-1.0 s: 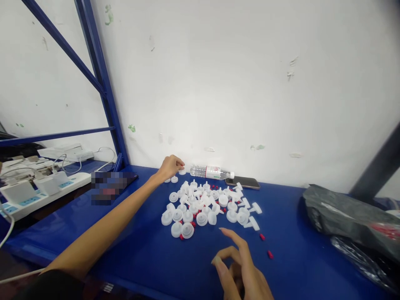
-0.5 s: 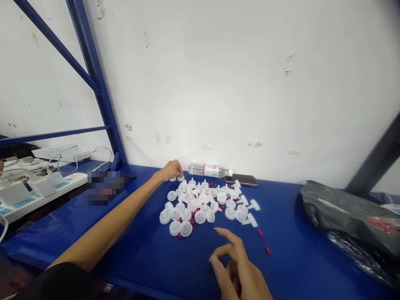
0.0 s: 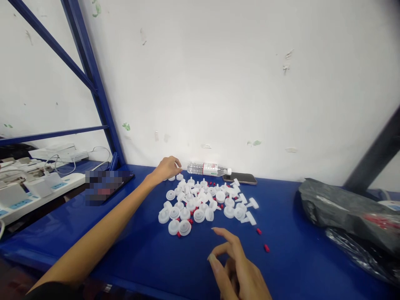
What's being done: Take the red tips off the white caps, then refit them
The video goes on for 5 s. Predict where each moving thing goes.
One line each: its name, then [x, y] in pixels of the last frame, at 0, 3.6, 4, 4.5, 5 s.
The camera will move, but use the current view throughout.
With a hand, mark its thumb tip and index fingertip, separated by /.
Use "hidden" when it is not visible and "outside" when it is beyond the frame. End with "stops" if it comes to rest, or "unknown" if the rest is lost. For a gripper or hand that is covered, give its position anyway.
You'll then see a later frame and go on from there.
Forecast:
white nozzle cap: [171, 195] [220, 258] [225, 257] [168, 195] [150, 175]
small red tip: [266, 247] hidden [222, 242] hidden hidden
left hand: [183, 172]/[180, 169] [221, 242]/[225, 243] [230, 249]/[230, 241] [152, 156]/[150, 156] [154, 170]/[150, 169]
right hand: [213, 253]/[211, 231] [212, 267]/[215, 241] [218, 261]/[239, 229] [228, 252]/[236, 224] [222, 254]/[226, 229]

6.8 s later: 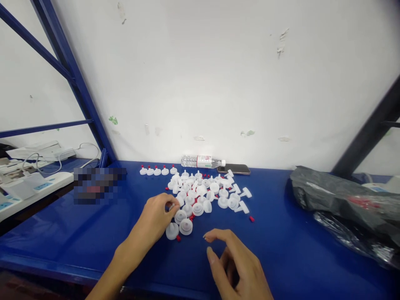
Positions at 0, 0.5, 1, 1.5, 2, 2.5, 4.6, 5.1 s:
white nozzle cap: [170, 207] [175, 205] [212, 250] [210, 247] [208, 250] [208, 252] [207, 263] [176, 201]
small red tip: [178, 238] [178, 238] [183, 238] [188, 237] [192, 236] [199, 245] [207, 246] [181, 188]
left hand: [178, 205]/[180, 208] [177, 199]/[178, 201] [214, 242]/[217, 242] [172, 240]/[183, 239] [190, 238]/[197, 242] [201, 247]/[210, 252] [215, 250]/[224, 240] [181, 189]/[184, 182]
right hand: [207, 248]/[203, 241] [202, 254]/[196, 251] [202, 255]/[203, 236] [204, 250]/[209, 230] [200, 255]/[209, 231] [199, 258]/[209, 233] unknown

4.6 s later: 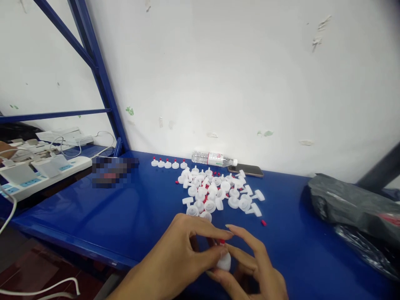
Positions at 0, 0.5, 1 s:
white nozzle cap: [223, 261] [195, 194] [147, 166]
small red tip: [222, 243] [196, 182] hidden
left hand: [228, 248]/[238, 240] [196, 183]/[198, 176] [153, 158]/[150, 156]

